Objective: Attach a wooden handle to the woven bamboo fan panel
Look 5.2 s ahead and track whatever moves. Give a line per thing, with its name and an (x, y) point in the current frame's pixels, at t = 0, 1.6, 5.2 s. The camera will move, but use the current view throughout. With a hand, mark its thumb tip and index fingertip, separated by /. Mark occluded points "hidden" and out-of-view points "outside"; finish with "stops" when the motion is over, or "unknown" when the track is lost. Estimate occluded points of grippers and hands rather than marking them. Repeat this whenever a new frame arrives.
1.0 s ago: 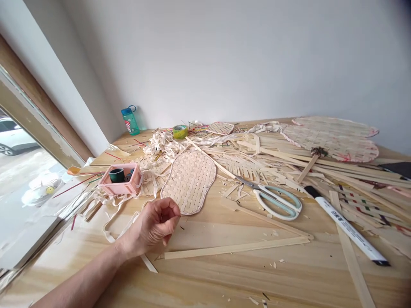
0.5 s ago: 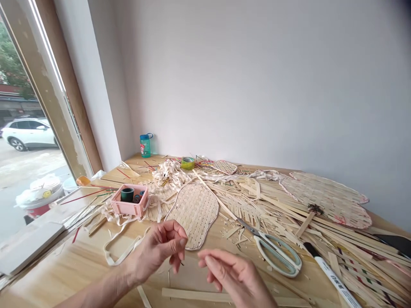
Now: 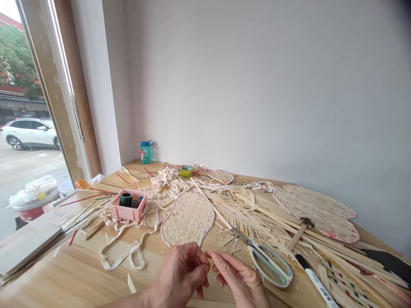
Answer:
small woven bamboo fan panel: (189, 220) (194, 217) (203, 203)
left hand: (217, 264)/(206, 268) (180, 222)/(176, 227) (187, 226)/(185, 233)

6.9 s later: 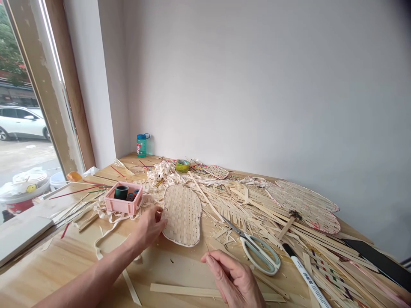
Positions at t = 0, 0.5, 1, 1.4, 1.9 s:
needle with thin thread: (207, 249) (204, 255) (199, 261) (203, 259) (203, 267)
left hand: (169, 219)/(167, 214) (188, 256)/(210, 248) (199, 255)/(199, 268) (199, 245)/(204, 268) (206, 269)/(203, 274)
right hand: (208, 253)/(200, 269) (204, 259)/(202, 280) (203, 260)/(199, 280) (208, 258)/(201, 277) (206, 258)/(205, 284)

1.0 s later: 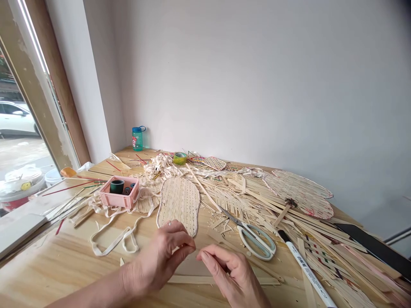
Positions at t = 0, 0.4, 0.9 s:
left hand: (196, 245)/(196, 258) (196, 236)/(201, 257) (203, 259)/(200, 264)

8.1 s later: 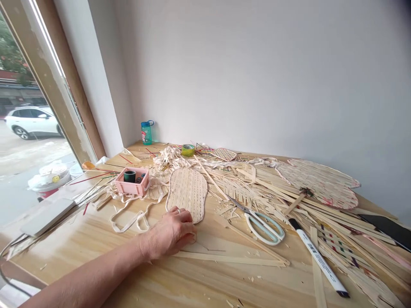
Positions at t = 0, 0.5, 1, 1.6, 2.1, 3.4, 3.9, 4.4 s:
needle with thin thread: (198, 240) (191, 236) (195, 232) (200, 228) (193, 229) hidden hidden hidden
left hand: (194, 233)/(193, 238) (166, 199)/(169, 204) (199, 241)/(194, 245) (198, 228)/(197, 233) (197, 214)/(192, 219) (204, 232)/(201, 236) (143, 163)/(144, 172) (124, 170)/(122, 170)

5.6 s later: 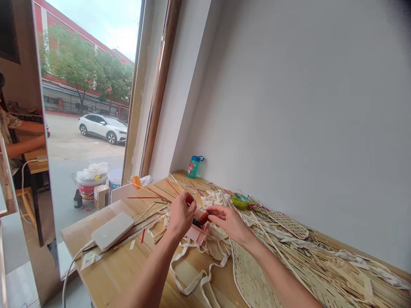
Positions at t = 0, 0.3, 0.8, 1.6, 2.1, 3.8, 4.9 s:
small woven bamboo fan panel: (256, 274) (256, 274) (256, 274) (256, 274) (256, 274) (291, 274) (248, 248)
red thread spool: (203, 218) (205, 221) (209, 227) (205, 216) (201, 217) hidden hidden
left hand: (193, 203)/(194, 205) (199, 206)/(196, 207) (209, 213)/(202, 213) (187, 201)/(188, 199) (190, 202)/(195, 199) (287, 287)/(255, 243) (263, 271)/(252, 260)
right hand: (205, 214)/(203, 212) (207, 217)/(203, 214) (215, 224)/(207, 219) (207, 215)/(203, 209) (230, 233)/(222, 229) outside outside

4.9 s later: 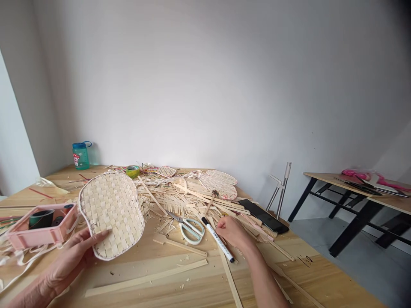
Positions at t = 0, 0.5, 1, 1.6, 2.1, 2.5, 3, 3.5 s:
small woven bamboo fan panel: (112, 215) (114, 217) (113, 215) (103, 209) (101, 206) (88, 198) (100, 206) (117, 220)
long flat bamboo strip: (228, 270) (228, 272) (218, 262) hidden hidden hidden hidden hidden
white marker with black cap: (218, 239) (211, 240) stops
wooden fan handle: hidden hidden hidden hidden (222, 238) (166, 231) (158, 235) (164, 232)
left hand: (110, 227)/(113, 222) (113, 229)/(116, 226) (113, 229)/(115, 225) (106, 226)/(106, 211) (104, 222)/(105, 209) (98, 218)/(100, 208) (106, 226)/(110, 215) (121, 241)/(132, 227)
right hand: (211, 220)/(218, 227) (204, 221)/(209, 226) (212, 204)/(213, 209) (209, 226)/(211, 228) (207, 213)/(218, 221) (168, 250)/(164, 242) (151, 242)/(163, 259) (150, 239)/(164, 251)

